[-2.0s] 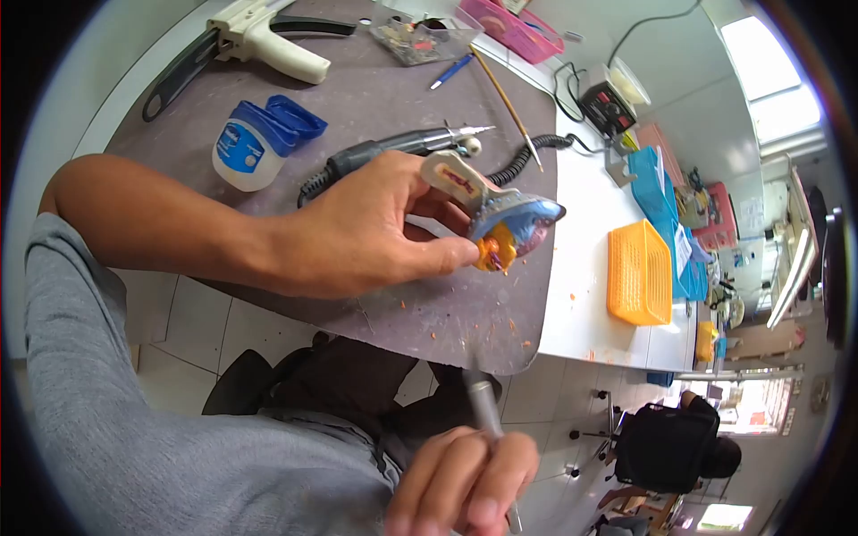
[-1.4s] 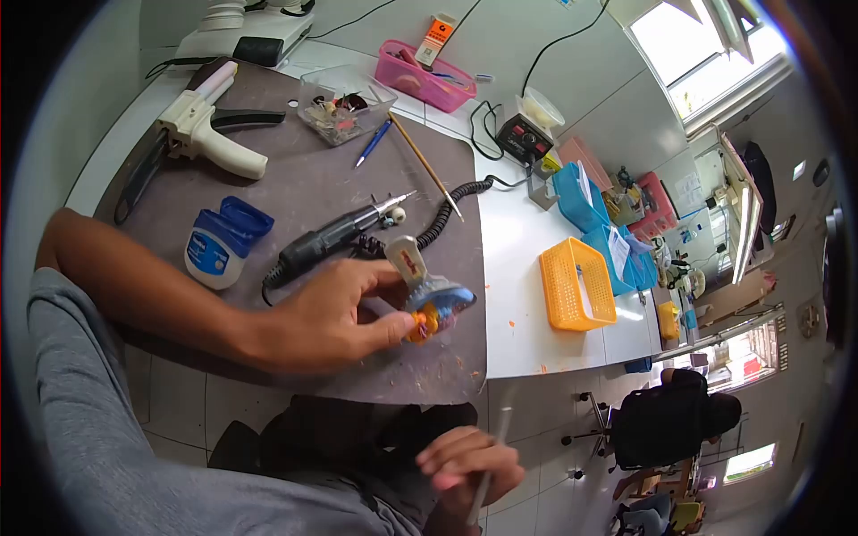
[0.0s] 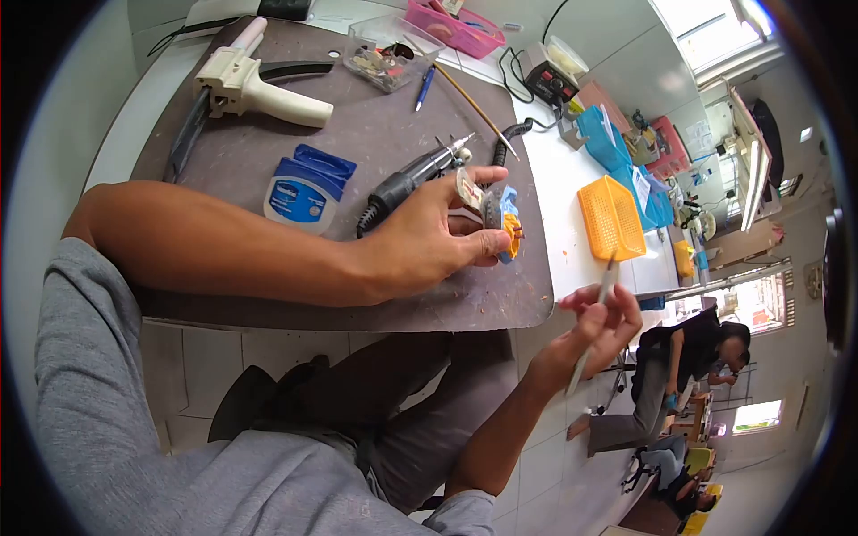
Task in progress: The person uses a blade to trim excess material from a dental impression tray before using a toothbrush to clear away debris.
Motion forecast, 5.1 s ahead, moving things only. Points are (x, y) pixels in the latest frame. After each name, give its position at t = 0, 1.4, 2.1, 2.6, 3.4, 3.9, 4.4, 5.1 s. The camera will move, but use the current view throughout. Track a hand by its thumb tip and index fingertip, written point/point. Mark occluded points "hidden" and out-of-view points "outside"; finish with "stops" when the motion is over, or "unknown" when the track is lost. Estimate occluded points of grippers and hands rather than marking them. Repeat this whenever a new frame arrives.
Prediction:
dental impression tray with blue and orange putty: (501, 222) (509, 229) (507, 226) (510, 233) stops
metal scalpel: (594, 322) (548, 325) (542, 285) (582, 299) (524, 314) (519, 311) (516, 312) (538, 320)
left hand: (511, 237)/(507, 179) (513, 237)/(504, 201) (508, 258)/(506, 201) (506, 251)/(506, 197) (508, 247)/(508, 204) (506, 248)/(510, 205) (508, 253)/(511, 209) (507, 259)/(502, 210)
right hand: (618, 313)/(618, 288) (527, 324)/(544, 316) (505, 256)/(517, 255) (567, 284)/(569, 285) (517, 308)/(533, 309) (503, 300)/(524, 300) (497, 301)/(521, 300) (544, 324)/(562, 320)

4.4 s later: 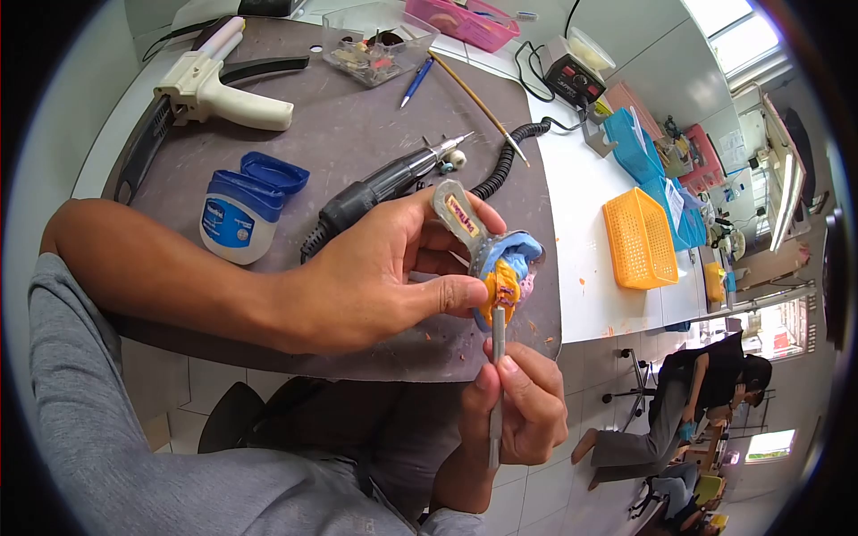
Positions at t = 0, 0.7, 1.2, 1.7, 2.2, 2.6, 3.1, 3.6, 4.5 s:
metal scalpel: (497, 375) (526, 388) (504, 391) (499, 389) (500, 391) (503, 396) (495, 391) (496, 393) (541, 397)
left hand: (490, 297)/(504, 233) (488, 305)/(492, 234) (490, 302)/(499, 231) (490, 303)/(495, 230) (486, 308)/(495, 233) (487, 309)/(488, 233) (486, 307)/(490, 233) (486, 308)/(490, 233) (488, 258)/(488, 192)
right hand: (474, 357)/(505, 360) (531, 399)/(561, 388) (488, 384)/(514, 383) (484, 373)/(509, 374) (488, 375)/(510, 374) (494, 381)/(513, 380) (483, 374)/(505, 377) (485, 377)/(508, 377) (544, 393)/(551, 398)

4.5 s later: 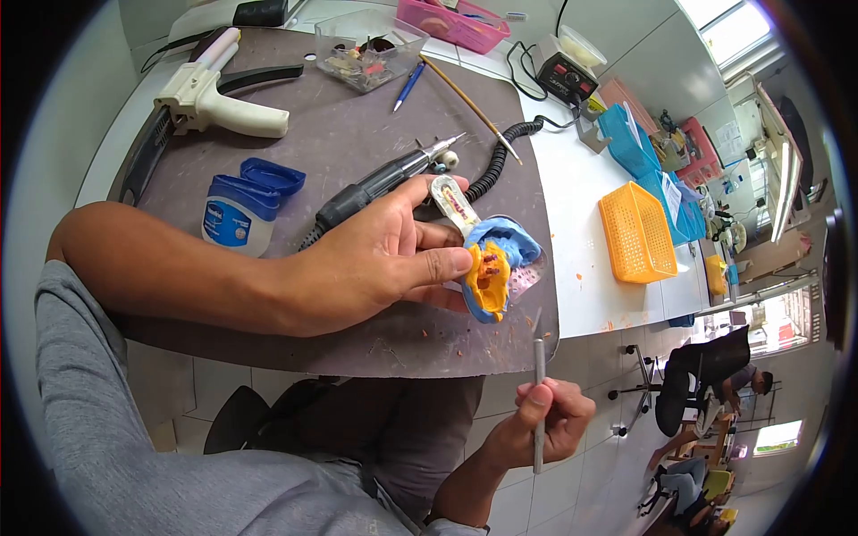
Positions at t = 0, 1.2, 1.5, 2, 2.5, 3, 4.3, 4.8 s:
dental impression tray with blue and orange putty: (499, 264) (490, 268) (490, 268) (491, 269) (489, 268) (484, 266) (525, 297) (515, 288)
metal scalpel: (539, 391) (520, 391) (524, 386) (520, 385) (505, 392) (509, 390) (551, 371) (590, 415)
left hand: (478, 253)/(479, 190) (482, 281)/(495, 215) (482, 273)/(495, 211) (478, 267)/(494, 207) (476, 278)/(494, 220) (476, 276)/(486, 222) (478, 341)/(517, 266) (463, 318)/(495, 263)
right hand: (542, 387)/(549, 393) (504, 377)/(531, 380) (511, 378)/(529, 382) (498, 380)/(519, 382) (498, 385)/(518, 387) (490, 379)/(508, 379) (477, 334)/(534, 352) (603, 440)/(629, 367)

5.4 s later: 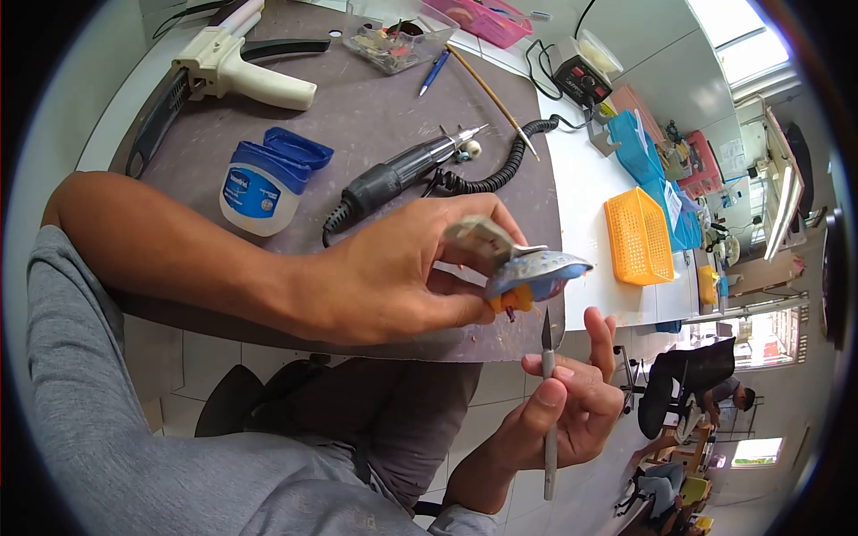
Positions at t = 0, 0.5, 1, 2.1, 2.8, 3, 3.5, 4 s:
dental impression tray with blue and orange putty: (534, 275) (536, 297) (533, 308) (534, 306) (530, 281) (530, 283) (532, 279) (528, 271)
metal scalpel: (550, 399) (546, 407) (538, 403) (562, 406) (575, 350) (572, 349) (578, 345) (582, 351)
left hand: (494, 316)/(522, 267) (490, 316)/(527, 274) (487, 317)/(534, 272) (492, 325)/(523, 274) (514, 281)/(503, 220) (523, 279)/(517, 231) (516, 258)/(502, 222) (507, 259)/(498, 210)
right hand: (543, 373)/(562, 372) (530, 360)/(557, 373) (524, 362)/(543, 370) (538, 361)/(559, 369) (486, 338)/(604, 286) (494, 343)/(599, 286) (504, 339)/(608, 283) (512, 331)/(606, 282)

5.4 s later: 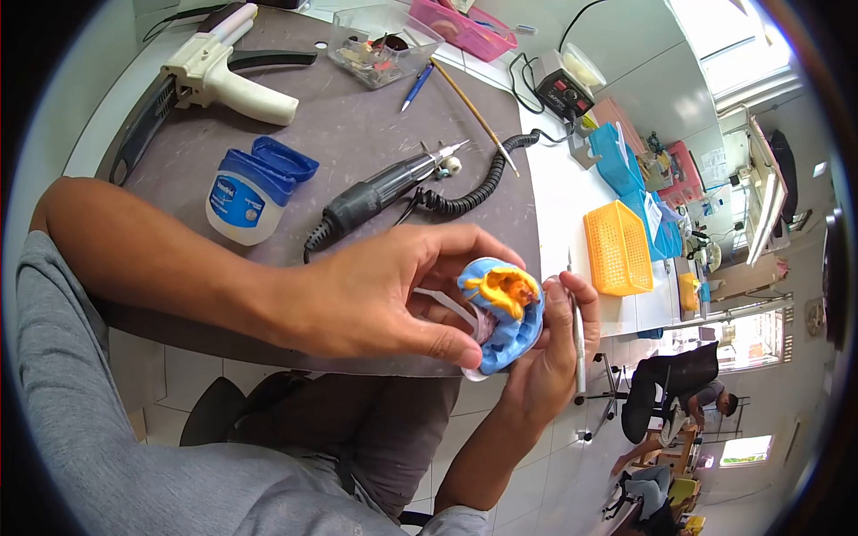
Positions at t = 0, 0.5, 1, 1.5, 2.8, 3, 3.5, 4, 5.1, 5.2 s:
dental impression tray with blue and orange putty: (500, 311) (487, 299) (487, 305) (482, 302) (472, 306) (472, 306) (475, 298) (461, 317) (439, 288) (439, 291)
metal scalpel: (578, 330) (568, 382) (527, 382) (529, 384) (542, 388) (546, 390) (586, 360) (498, 223) (493, 212) (493, 212)
blue toothbrush: hidden hidden hidden hidden hidden hidden hidden hidden (480, 8) outside
left hand: (487, 369)/(517, 273) (493, 293)/(510, 270) (492, 295)/(506, 271) (490, 277)/(506, 275) (485, 248)/(498, 284) (483, 248)/(497, 284) (491, 254)/(503, 293) (467, 250)/(476, 331) (487, 253)/(477, 250) (475, 228)/(478, 255)
right hand: (556, 285)/(564, 273) (582, 380)/(588, 346) (510, 364)/(531, 370) (510, 364)/(528, 368) (504, 371)/(529, 375) (527, 380)/(551, 379) (586, 351)/(590, 332) (546, 232)/(543, 199) (525, 13)/(525, 12) outside

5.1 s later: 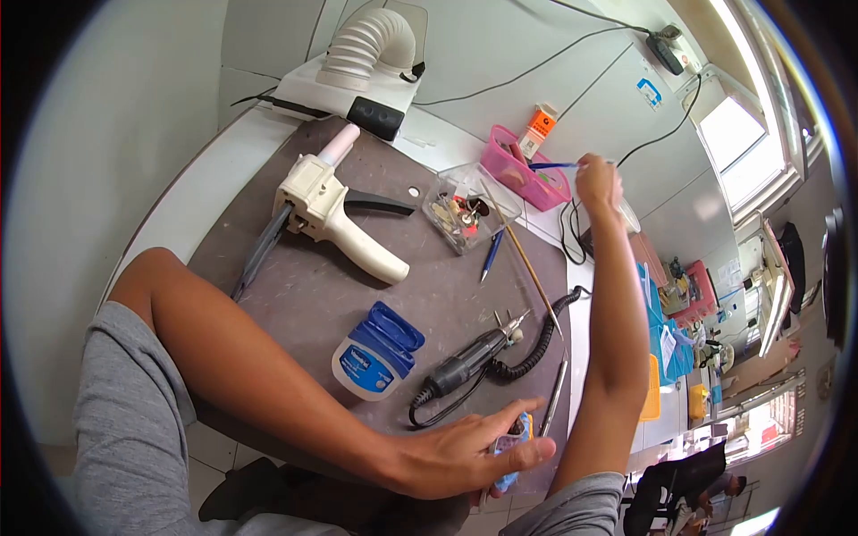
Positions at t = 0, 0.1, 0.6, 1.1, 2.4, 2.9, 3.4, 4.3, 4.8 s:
dental impression tray with blue and orange putty: (511, 445) (510, 446) (511, 428) stops
metal scalpel: (555, 394) (555, 394) (555, 394) (555, 394) (555, 394) (555, 394) (538, 424) (535, 480) (534, 487)
blue toothbrush: (547, 166) (604, 168) (603, 460) (565, 491) (556, 358) (540, 351) stops
left hand: (555, 444)/(531, 410) (549, 427)/(531, 414) (531, 364)/(547, 417) (522, 383)/(534, 420) (534, 381)/(552, 406) (526, 382)/(544, 402) (523, 388)/(540, 406) (505, 415)/(536, 399) (505, 418)/(538, 398)
right hand: (581, 168)/(580, 164) (618, 159)/(622, 155) (605, 445)/(607, 427) (559, 480)/(571, 457) (595, 345)/(601, 346) (542, 370)/(558, 370) (550, 390)/(552, 380) (515, 481)/(541, 479) (510, 479)/(529, 479)

